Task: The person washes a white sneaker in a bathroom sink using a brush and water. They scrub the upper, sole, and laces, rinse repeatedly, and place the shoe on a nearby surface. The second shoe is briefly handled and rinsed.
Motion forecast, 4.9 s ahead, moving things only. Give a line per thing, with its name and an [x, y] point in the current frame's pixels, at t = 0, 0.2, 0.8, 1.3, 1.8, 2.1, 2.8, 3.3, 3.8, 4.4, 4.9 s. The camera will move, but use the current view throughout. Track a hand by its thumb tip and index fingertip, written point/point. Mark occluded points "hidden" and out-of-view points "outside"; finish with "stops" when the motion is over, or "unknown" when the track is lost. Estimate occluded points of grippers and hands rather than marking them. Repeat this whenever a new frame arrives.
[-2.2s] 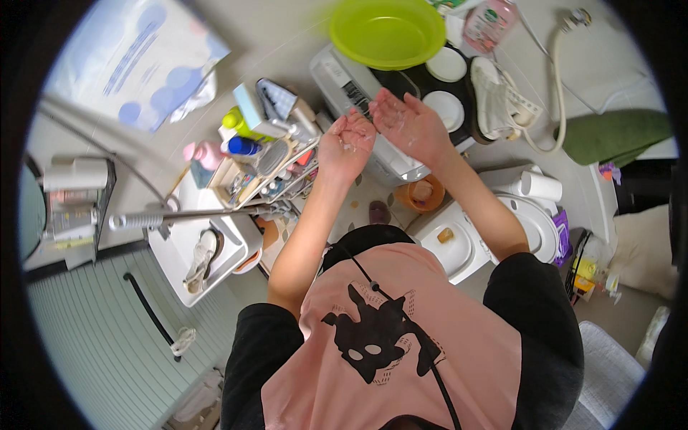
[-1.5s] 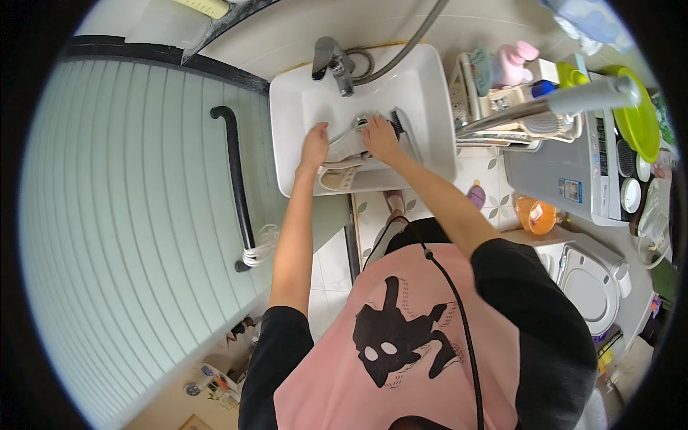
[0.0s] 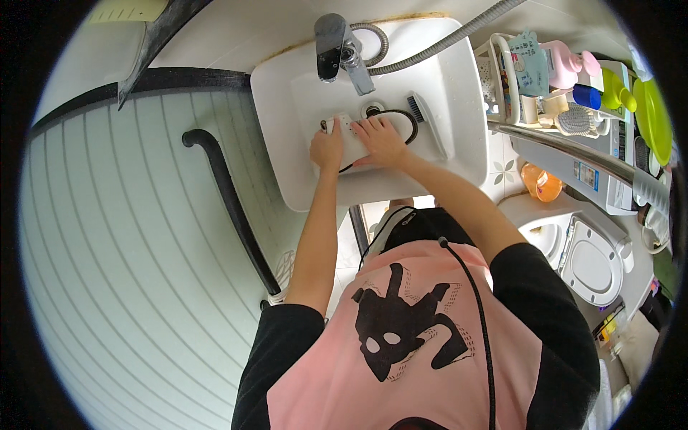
white sneaker with black sole: [358, 143] [356, 140] [355, 142] [365, 145] [372, 144] [372, 144] [368, 153] [372, 154] [369, 145] [374, 147] [376, 147]
grey scrubbing brush: [426, 120] [426, 120] [426, 120] [426, 120] [426, 120] [423, 108] [384, 138] [404, 130] [400, 131] [396, 112] [401, 120]
left hand: [337, 122]/[327, 134] [339, 140]/[330, 141] [340, 129]/[336, 130] [357, 145]/[353, 136] [372, 146]/[361, 133] [369, 167]/[365, 161] [391, 157]/[373, 140] [376, 151]/[378, 138] [368, 152]/[369, 127] [382, 139]/[377, 119] [387, 148]/[383, 125]
right hand: [356, 152]/[355, 126] [350, 132]/[354, 114] [363, 135]/[364, 117] [391, 135]/[382, 121] [388, 151]/[379, 140] [428, 126]/[428, 110] [405, 148]/[394, 124] [403, 144]/[402, 120] [397, 147]/[396, 121] [398, 128]/[394, 105] [404, 135]/[399, 111]

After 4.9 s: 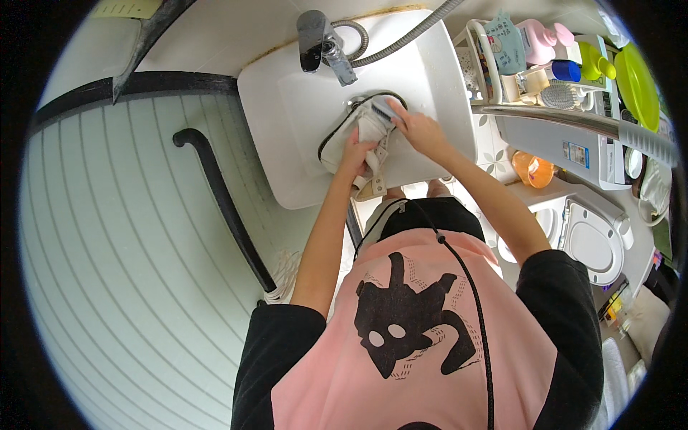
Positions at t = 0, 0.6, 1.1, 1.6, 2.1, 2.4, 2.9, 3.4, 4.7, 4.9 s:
white sneaker with black sole: [363, 140] [364, 136] [366, 138] [366, 142] [380, 128] [384, 131] [383, 129] stops
grey scrubbing brush: [386, 111] [381, 105] [381, 115] [384, 131] [414, 95] [412, 106] [409, 100] [414, 104] [397, 120] [382, 133]
left hand: [374, 142]/[369, 120] [374, 145]/[372, 124] [375, 145]/[373, 125] [372, 143]/[372, 124] [380, 127]/[383, 112] [389, 118]/[387, 110] [383, 116]/[385, 110] [378, 111]/[388, 111] [368, 123]/[372, 113] [363, 130]/[371, 115]
right hand: [390, 126]/[384, 104] [387, 125]/[383, 101] [397, 126]/[391, 102] [400, 145]/[397, 120] [418, 111]/[420, 88] [417, 123]/[417, 99] [407, 120]/[409, 98] [410, 127]/[413, 103] [401, 139]/[399, 117] [397, 142]/[397, 119]

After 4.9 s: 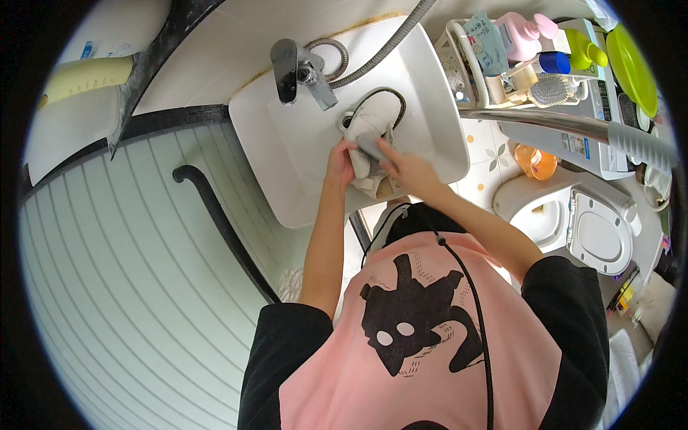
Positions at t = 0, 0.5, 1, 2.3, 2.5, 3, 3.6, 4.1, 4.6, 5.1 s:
grey scrubbing brush: [372, 148] [371, 151] [385, 121] [356, 145] [349, 150] [349, 135] [369, 135] [376, 146] [355, 170] [352, 172]
left hand: [355, 145]/[362, 129] [362, 154]/[366, 133] [363, 152]/[367, 133] [337, 159]/[349, 144] [330, 151]/[346, 141] [327, 148]/[346, 137] [327, 149]/[347, 139] [343, 151]/[355, 144] [339, 151]/[352, 141] [337, 150]/[351, 141]
right hand: [389, 155]/[387, 132] [389, 159]/[384, 134] [400, 144]/[395, 117] [359, 160]/[346, 139] [359, 163]/[346, 141] [355, 156]/[344, 133] [372, 166]/[360, 142] [377, 170]/[372, 143] [370, 181]/[360, 157] [370, 178]/[360, 151]

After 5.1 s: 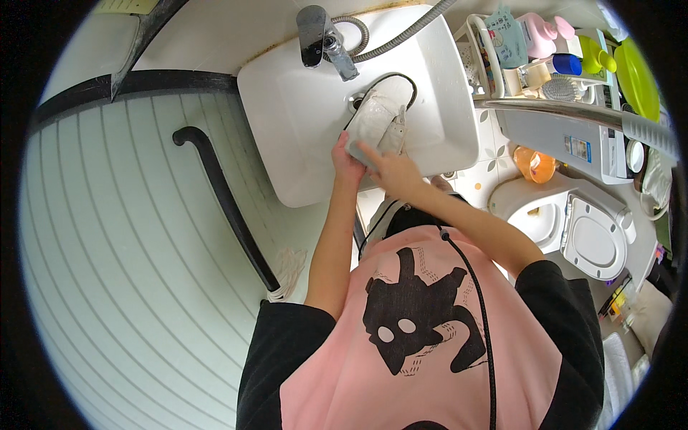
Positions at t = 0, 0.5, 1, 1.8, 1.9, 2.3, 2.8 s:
grey scrubbing brush: [360, 153] [368, 125] [375, 108] [416, 100] [400, 119] [416, 108] [401, 106]
left hand: [344, 131]/[359, 124] [342, 133]/[359, 125] [342, 131]/[358, 125] [361, 138]/[347, 119] [378, 160]/[355, 127] [387, 182]/[372, 136] [347, 135]/[353, 125]
right hand: [378, 160]/[370, 133] [373, 154]/[364, 125] [373, 135]/[369, 109] [410, 117]/[419, 93] [402, 130]/[410, 102] [412, 119]/[422, 99] [396, 127]/[406, 97]

